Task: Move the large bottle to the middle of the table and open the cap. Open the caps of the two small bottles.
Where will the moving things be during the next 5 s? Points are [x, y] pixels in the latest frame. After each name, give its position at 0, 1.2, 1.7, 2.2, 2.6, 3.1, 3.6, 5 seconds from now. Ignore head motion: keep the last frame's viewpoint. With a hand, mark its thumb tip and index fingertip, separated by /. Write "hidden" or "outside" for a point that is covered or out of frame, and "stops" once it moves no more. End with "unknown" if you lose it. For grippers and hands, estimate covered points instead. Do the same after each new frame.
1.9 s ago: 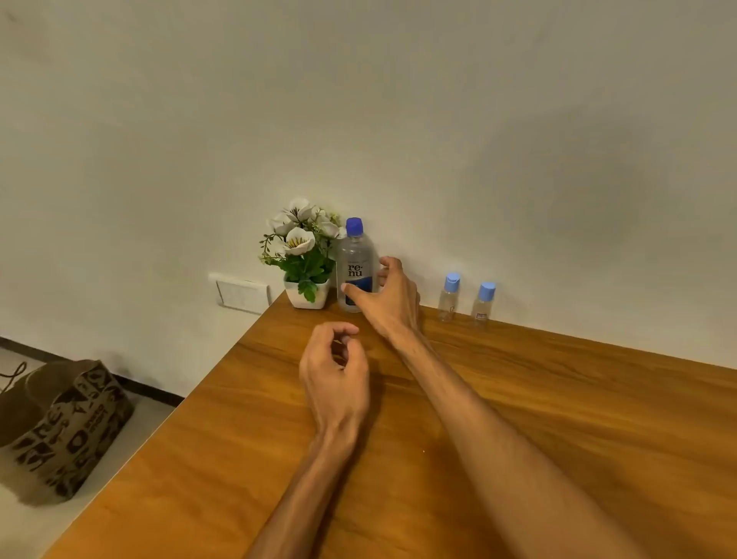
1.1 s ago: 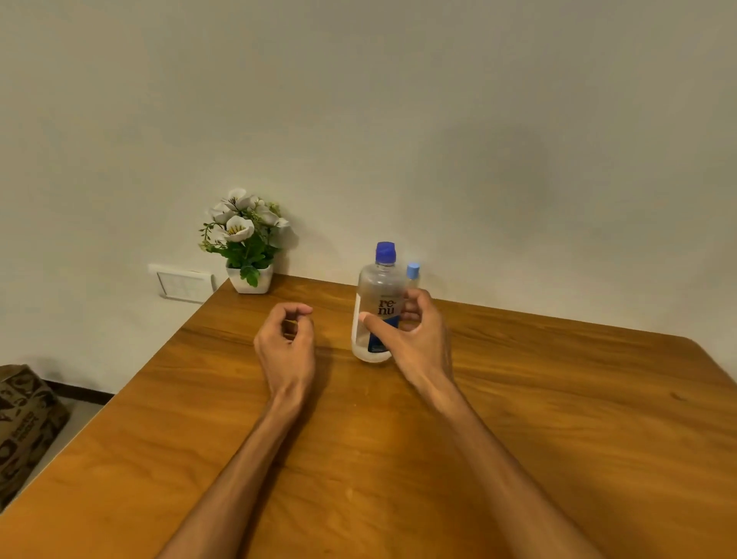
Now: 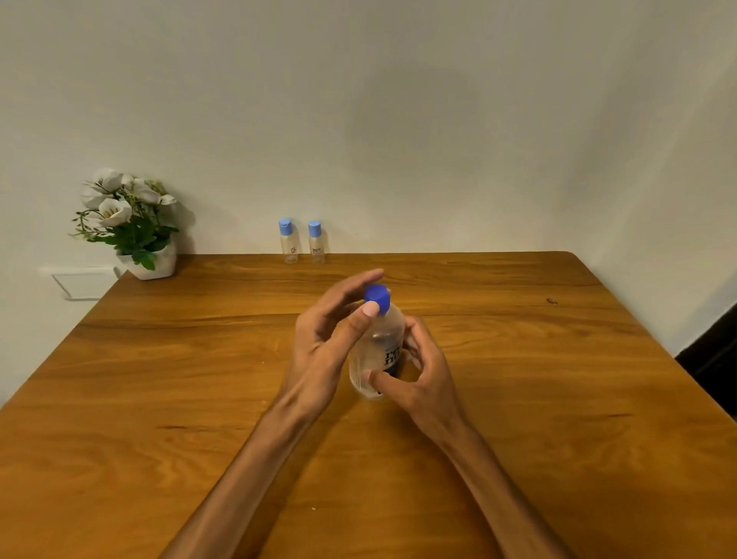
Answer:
large clear bottle with blue label: [378, 349] [393, 364] [393, 364] [397, 361] [401, 359] [431, 339] stops
dark blue bottle cap: [377, 299] [395, 313] [394, 313] [393, 313] [328, 295] [348, 348] [392, 349] [393, 343]
left hand: [375, 308]/[377, 272] [414, 317]/[400, 296] [413, 317]/[395, 298] [407, 318]/[395, 300] [339, 304]/[331, 295] [365, 353]/[352, 337] [396, 357]/[395, 335] [277, 332]/[284, 322]

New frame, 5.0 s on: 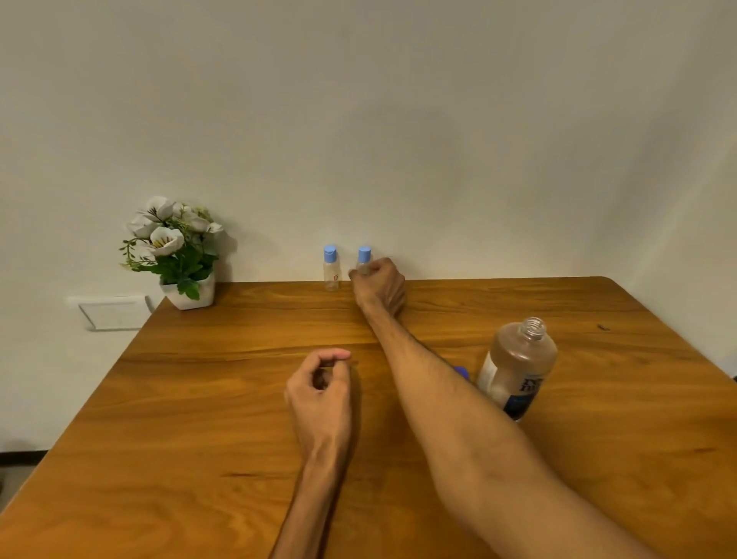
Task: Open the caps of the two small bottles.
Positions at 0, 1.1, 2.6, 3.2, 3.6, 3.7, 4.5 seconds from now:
small clear bottle: [363, 270] [414, 424] [418, 401] [407, 416] stops
light blue small cap: [364, 254] [397, 390] [386, 382] [392, 387] stops
small clear bottle: [332, 273] [332, 273] [332, 273] [332, 273] [332, 273] [332, 273] [343, 328]
light blue small cap: [330, 254] [330, 254] [330, 254] [330, 254] [330, 254] [330, 254] [324, 294]
left hand: [338, 365]/[349, 355] [387, 357]/[423, 367] [389, 388]/[381, 363] [370, 401]/[370, 356] [332, 281]/[319, 271] [333, 265]/[313, 249] [328, 301]/[328, 293]
right hand: [353, 270]/[369, 267] [415, 413]/[384, 404] [402, 416]/[418, 391] [386, 437]/[408, 384] [417, 417]/[436, 385] [424, 412]/[433, 393] [430, 396]/[429, 387]

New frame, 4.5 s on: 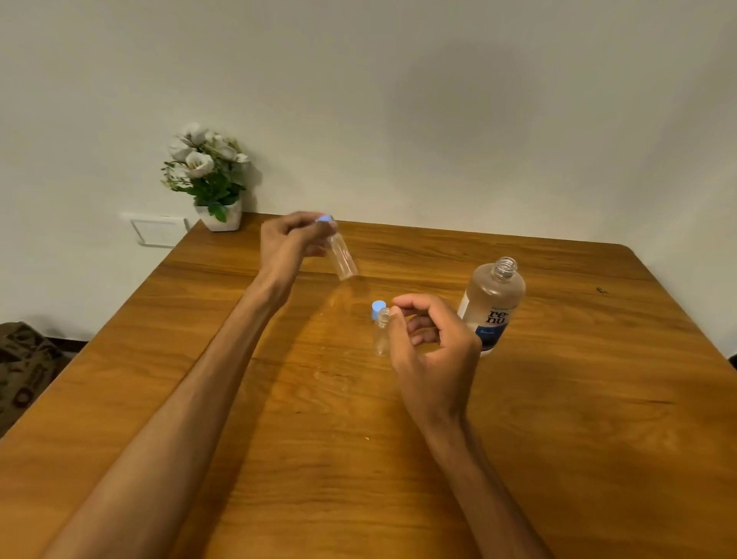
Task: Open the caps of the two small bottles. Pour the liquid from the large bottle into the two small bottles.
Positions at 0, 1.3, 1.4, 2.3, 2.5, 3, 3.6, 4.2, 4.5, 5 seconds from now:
large clear bottle with blue label: [491, 305] [491, 305] [491, 305] [491, 305] [491, 305] [491, 305] [487, 308] [495, 346] [493, 356] [489, 342]
small clear bottle: [341, 255] [357, 336] [357, 333] [361, 339] [359, 342] [370, 340] [430, 369] [417, 366] [418, 373] [414, 378]
light blue small cap: [326, 221] [325, 273] [326, 276] [341, 310] stops
left hand: [329, 229]/[331, 223] [325, 281]/[324, 272] [330, 282]/[323, 272] [335, 315]/[337, 295] [333, 322]/[344, 311] [382, 347]/[375, 324] [442, 370]/[427, 341] [426, 369]/[410, 340] [426, 381]/[413, 348] [425, 385]/[410, 352]
right hand: [397, 309]/[397, 301] [340, 339]/[352, 328] [340, 339]/[352, 326] [343, 344]/[362, 327] [340, 348]/[360, 331] [374, 370]/[394, 334] [447, 321]/[501, 291] [479, 368]/[515, 304] [493, 386]/[509, 319] [504, 366]/[506, 301]

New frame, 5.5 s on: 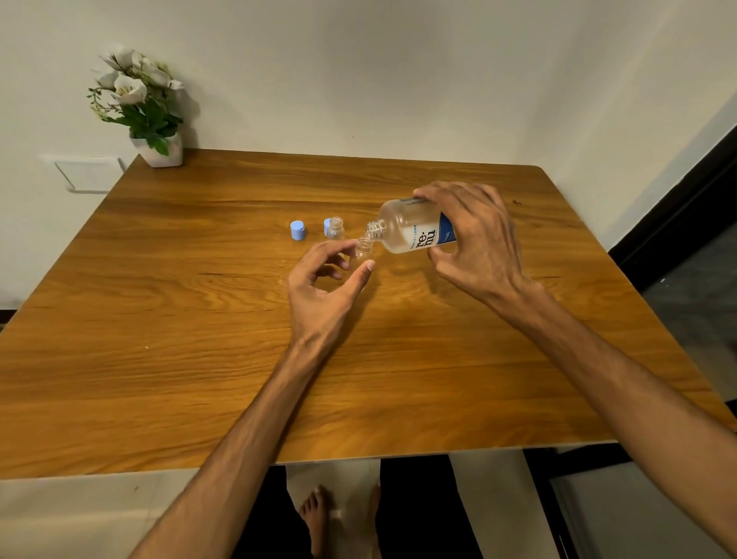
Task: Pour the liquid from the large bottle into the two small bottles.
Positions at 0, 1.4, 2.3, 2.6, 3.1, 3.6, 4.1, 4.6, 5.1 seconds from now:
right hand: [436, 241]/[429, 187] [438, 233]/[426, 179] [437, 229]/[424, 178] stops

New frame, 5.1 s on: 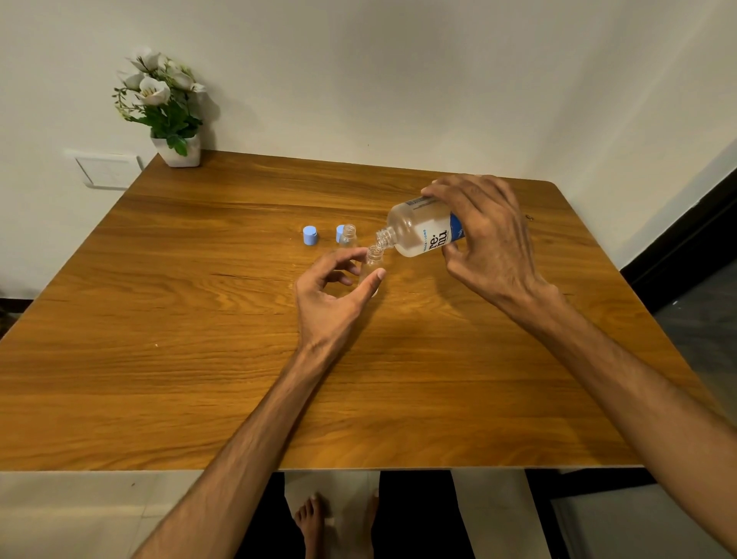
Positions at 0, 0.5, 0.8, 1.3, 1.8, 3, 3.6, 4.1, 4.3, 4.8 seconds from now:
right hand: [449, 237]/[438, 186] [451, 234]/[440, 183] [451, 234]/[440, 183] [451, 233]/[440, 182] [451, 232]/[440, 180] [451, 228]/[439, 178] [452, 227]/[440, 177] [452, 226]/[439, 177] [451, 227]/[439, 177] [437, 260]/[433, 204]

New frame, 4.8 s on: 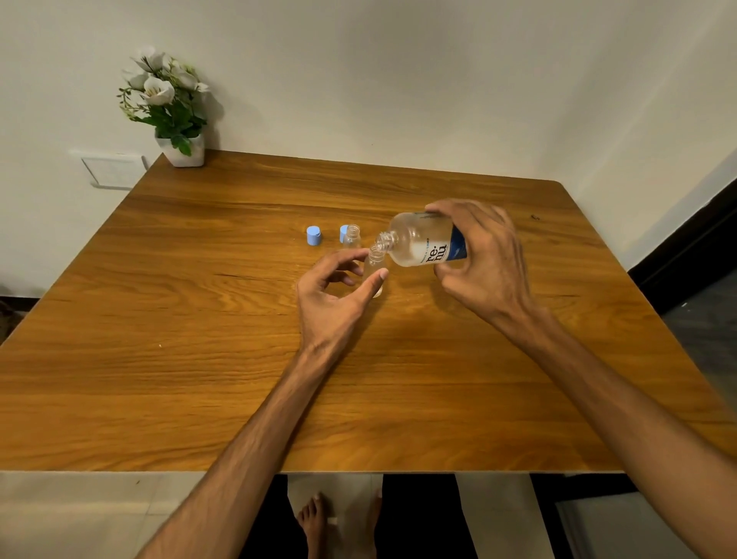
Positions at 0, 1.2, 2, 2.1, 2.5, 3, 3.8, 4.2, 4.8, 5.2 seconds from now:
small clear bottle: [352, 240] [352, 240] [352, 240] [357, 247] [364, 246] [374, 273] stops
small clear bottle: [374, 270] [317, 250] stops
left hand: [381, 274]/[365, 251] [326, 246]/[308, 233] [363, 256]/[337, 229] [368, 251]/[332, 222] [371, 246]/[350, 234] [381, 281]/[367, 265] [385, 277]/[374, 250] stops
right hand: [442, 261]/[438, 204] [412, 265]/[446, 225] [417, 268]/[450, 225] [418, 268]/[450, 225] [426, 268]/[451, 220] [451, 262]/[450, 207] [451, 248]/[441, 197] [451, 242]/[439, 193] [449, 238]/[436, 189] [448, 236]/[436, 188]

